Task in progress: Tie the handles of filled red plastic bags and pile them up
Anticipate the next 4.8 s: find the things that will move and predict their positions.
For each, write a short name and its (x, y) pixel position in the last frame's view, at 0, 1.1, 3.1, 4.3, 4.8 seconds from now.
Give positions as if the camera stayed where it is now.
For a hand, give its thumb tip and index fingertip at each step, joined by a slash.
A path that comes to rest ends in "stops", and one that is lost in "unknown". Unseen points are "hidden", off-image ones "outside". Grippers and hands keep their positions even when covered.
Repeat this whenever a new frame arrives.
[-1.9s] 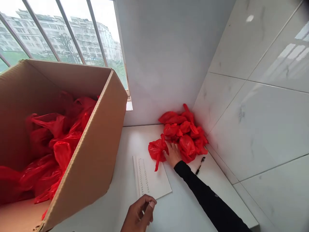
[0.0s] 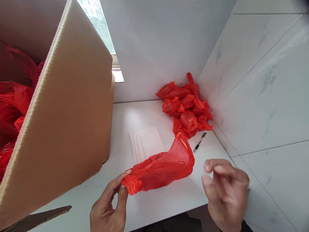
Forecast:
filled red plastic bag: (159, 171) (150, 184) (154, 180) (163, 190) (159, 214)
left hand: (126, 184)/(126, 179) (144, 188)/(136, 203) (133, 179)/(138, 198) (133, 223)/(143, 214) unknown
right hand: (201, 173)/(206, 166) (166, 193)/(160, 193) (165, 171)/(158, 171) (189, 175)/(185, 165) unknown

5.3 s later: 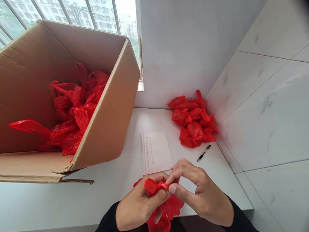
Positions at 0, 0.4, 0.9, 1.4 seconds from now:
filled red plastic bag: (163, 208) (162, 192) (163, 191) (158, 186)
left hand: (173, 185)/(173, 196) (166, 178)/(166, 185) (157, 176)/(167, 166) (131, 194)/(138, 177)
right hand: (173, 185)/(169, 186) (171, 189)/(166, 181) (165, 173)/(160, 173) (182, 166)/(182, 172)

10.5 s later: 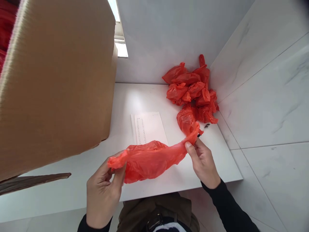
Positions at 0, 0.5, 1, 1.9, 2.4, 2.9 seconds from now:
filled red plastic bag: (150, 161) (143, 169) (136, 180) (144, 170) (145, 173) (145, 185)
left hand: (128, 162)/(127, 165) (131, 169)/(129, 165) (127, 177)/(130, 174) (122, 173)/(119, 154) (126, 174)/(122, 154) (129, 183)/(130, 162)
right hand: (187, 144)/(184, 145) (158, 176)/(149, 173) unknown

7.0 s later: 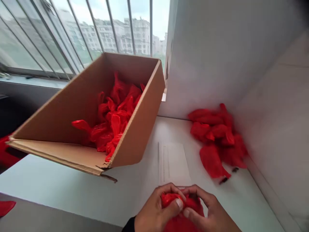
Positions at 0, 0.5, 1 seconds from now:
filled red plastic bag: (182, 214) (186, 208) (184, 205)
left hand: (184, 202)/(185, 206) (174, 196)/(182, 195) (171, 200)/(175, 199)
right hand: (184, 212)/(181, 200) (192, 190)/(182, 183) (191, 194)/(190, 195)

